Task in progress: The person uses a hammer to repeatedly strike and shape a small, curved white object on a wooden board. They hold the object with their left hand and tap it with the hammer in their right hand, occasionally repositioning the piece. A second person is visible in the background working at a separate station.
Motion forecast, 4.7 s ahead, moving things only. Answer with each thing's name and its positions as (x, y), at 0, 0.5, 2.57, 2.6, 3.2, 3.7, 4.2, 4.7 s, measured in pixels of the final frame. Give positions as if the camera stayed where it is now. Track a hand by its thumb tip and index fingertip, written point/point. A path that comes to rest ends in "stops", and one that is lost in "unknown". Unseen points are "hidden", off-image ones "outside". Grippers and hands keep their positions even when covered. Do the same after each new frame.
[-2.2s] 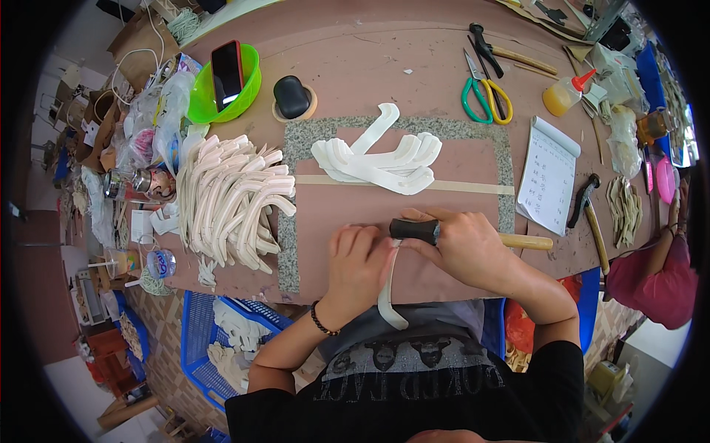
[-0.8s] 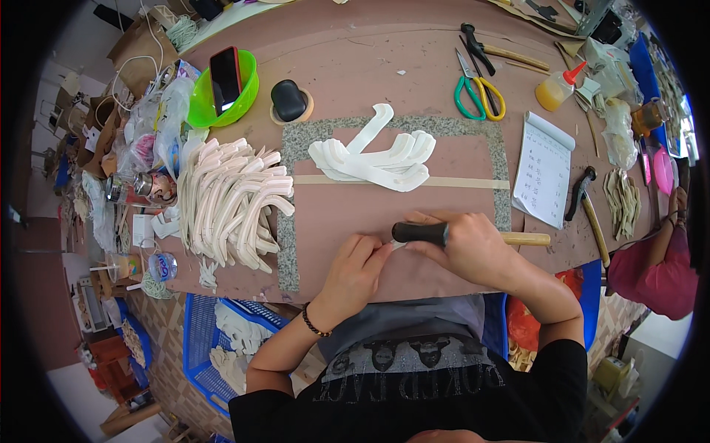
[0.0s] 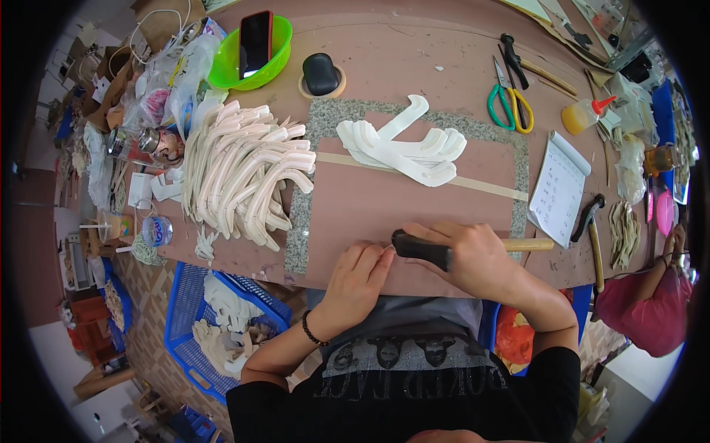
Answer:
black-headed hammer with wooden handle: (444, 254) (430, 261) (442, 238) (441, 238) (439, 241) (438, 236) (438, 234) (436, 240)
curved white strip: (389, 248) (376, 257) (394, 248) (394, 248) (392, 248) (391, 251) stops
left hand: (377, 275)/(390, 250) (371, 283)/(377, 259) (387, 256)/(387, 247) (388, 258)/(389, 249) (387, 261)/(388, 248) (386, 262)/(386, 250) (384, 263)/(386, 252) (378, 277)/(385, 256)
right hand: (428, 254)/(412, 226) (410, 259)/(395, 233) (416, 247)/(415, 214) (416, 248)/(414, 215) (412, 252)/(410, 220) (415, 249)/(407, 219) (408, 251)/(407, 217) (406, 254)/(399, 223)

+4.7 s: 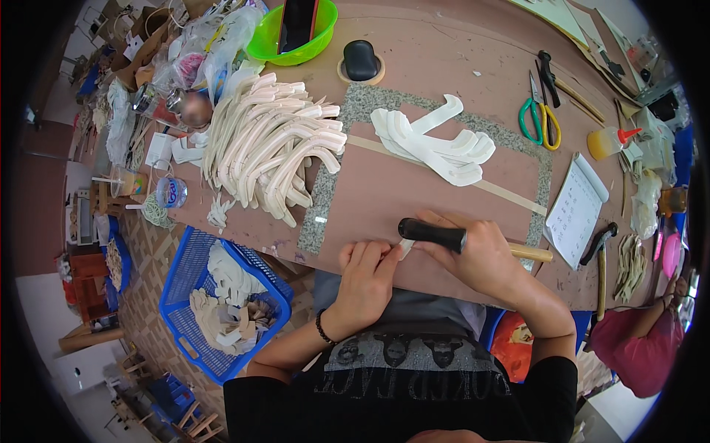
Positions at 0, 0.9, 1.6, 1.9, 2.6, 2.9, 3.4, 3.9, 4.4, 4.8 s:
black-headed hammer with wooden handle: (455, 238) (446, 255) (537, 222) (539, 224) (523, 229) (517, 232) (487, 256) (480, 261) (476, 252) (471, 255)
curved white strip: (405, 247) (403, 262) (461, 247) (292, 157) hidden hidden hidden hidden hidden hidden
curved white strip: (427, 154) (427, 154) (427, 154) (427, 154) (429, 144) (436, 145) (463, 195) (448, 195) (415, 166) (411, 166)
left hand: (389, 268)/(400, 248) (405, 290)/(403, 263) (442, 244)/(439, 237) (271, 173)/(264, 164) (437, 134)/(433, 132) (437, 147)/(437, 141) (454, 200)/(461, 185) (440, 196)/(444, 189) (418, 172)/(416, 166) (411, 174)/(411, 167)
right hand: (423, 248)/(421, 216) (424, 265)/(404, 230) (508, 224)/(519, 199) (511, 226)/(522, 204) (496, 220)/(508, 199) (492, 222)/(505, 202) (472, 252)/(487, 225) (459, 256)/(477, 226) (453, 246)/(466, 223) (448, 246)/(457, 223)

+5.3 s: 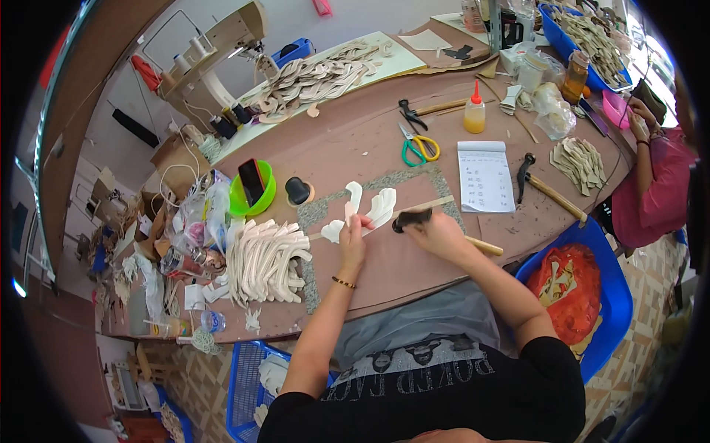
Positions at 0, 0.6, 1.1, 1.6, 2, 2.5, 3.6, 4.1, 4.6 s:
black-headed hammer with wooden handle: (427, 224) (403, 214) (448, 220) (436, 243) (440, 236) (438, 233) (443, 230) (433, 247) (425, 254)
curved white strip: (354, 219) (268, 226) (374, 266) (374, 272) (374, 271) (373, 273) (390, 268) (397, 264) (398, 265)
left hand: (352, 215)/(368, 223) (251, 229)/(286, 220) (412, 255)/(407, 253) (408, 265)/(404, 256) (409, 270)/(406, 257) (404, 276)/(402, 263) (412, 262)/(411, 251) (400, 276)/(402, 256) (388, 289)/(390, 268)
right hand: (406, 230)/(408, 223) (385, 222)/(398, 219) (428, 232)/(427, 222) (416, 253)/(413, 232) (417, 246)/(413, 225) (418, 249)/(413, 229) (420, 236)/(415, 211) (415, 248)/(409, 222) (412, 256)/(404, 232)

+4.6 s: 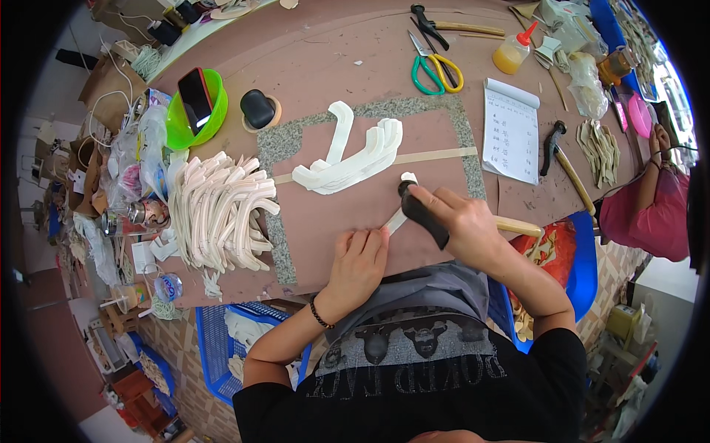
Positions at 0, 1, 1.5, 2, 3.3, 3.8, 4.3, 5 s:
black-headed hammer with wooden handle: (437, 225) (453, 218) (447, 217) (450, 226) (424, 234) (446, 236) (467, 218) (470, 200)
curved white strip: (393, 224) (409, 210) (411, 209) (417, 197) (413, 197) (405, 239) (388, 245) (382, 244)
left hand: (379, 254)/(383, 228) (397, 241)/(399, 228) (391, 249)/(400, 232) (380, 253)/(390, 237) (385, 260)/(387, 248) (383, 223)/(381, 204) (410, 209)/(414, 199) (408, 217)/(410, 207)
right hand: (418, 223)/(411, 190) (436, 216)/(421, 179) (443, 218)/(426, 184) (438, 238)/(417, 202) (398, 244)/(387, 209) (422, 245)/(419, 210) (443, 226)/(442, 196) (444, 207)/(442, 175)

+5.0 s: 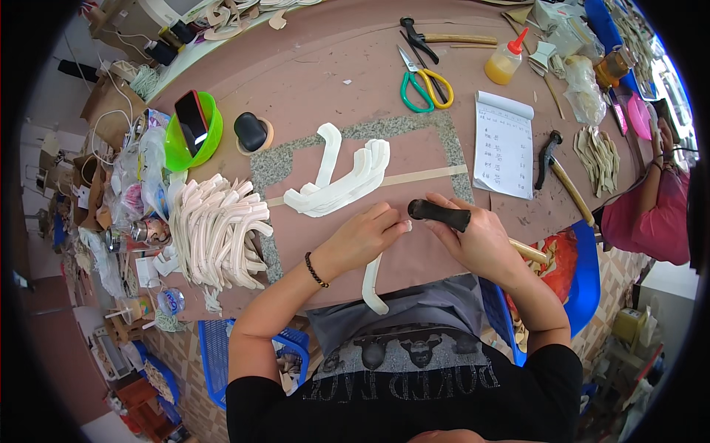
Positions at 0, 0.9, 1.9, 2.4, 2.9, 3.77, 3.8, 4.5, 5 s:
black-headed hammer with wooden handle: (458, 220) (443, 220) (426, 223) (424, 221) (422, 226) (448, 208) (446, 213) (434, 234) (423, 244)
curved white strip: (373, 264) (379, 260) (376, 264) (379, 266) (381, 267) (400, 228) (402, 228) (386, 239) (378, 247)
left hand: (399, 237)/(400, 228) (385, 242)/(393, 228) (385, 244)/(385, 235) (383, 246)/(380, 238) (382, 245)/(379, 234) (393, 244)/(397, 230) (393, 246)/(397, 231) (382, 267)/(382, 240) (375, 278)/(372, 253)
right hand: (432, 228)/(430, 196) (417, 233)/(411, 200) (403, 233)/(399, 202) (401, 233)/(396, 204) (397, 236)/(393, 209) (419, 224)/(415, 193) (419, 222)/(415, 191) (407, 240)/(396, 210) (396, 251)/(379, 225)

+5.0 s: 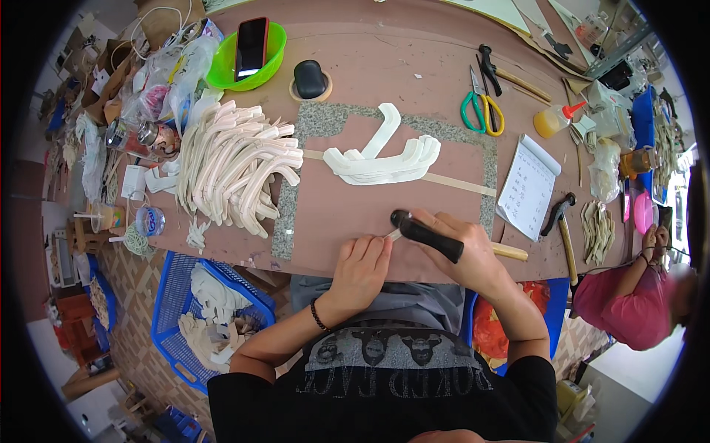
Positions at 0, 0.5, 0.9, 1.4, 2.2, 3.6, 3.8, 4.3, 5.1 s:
black-headed hammer with wooden handle: (447, 244) (445, 230) (457, 249) (445, 238) (434, 237) (429, 237) (425, 241) (436, 228) (427, 235)
curved white strip: (394, 235) (397, 238) (410, 240) (398, 240) (385, 240) (383, 243) (383, 242) (392, 236) (384, 245)
left hand: (380, 264)/(387, 239) (375, 256)/(381, 246) (377, 243)/(390, 237) (378, 246)/(387, 238) (376, 242)/(379, 232) (377, 250)/(377, 238) (379, 251)/(379, 241) (377, 251)/(387, 239) (372, 256)/(378, 242)
right hand: (418, 243)/(413, 212) (425, 231)/(422, 195) (428, 249)/(434, 216) (414, 244)/(421, 212) (406, 244)/(410, 213) (400, 245)/(403, 212) (399, 247)/(400, 210) (408, 236)/(410, 207) (397, 246)/(392, 212)

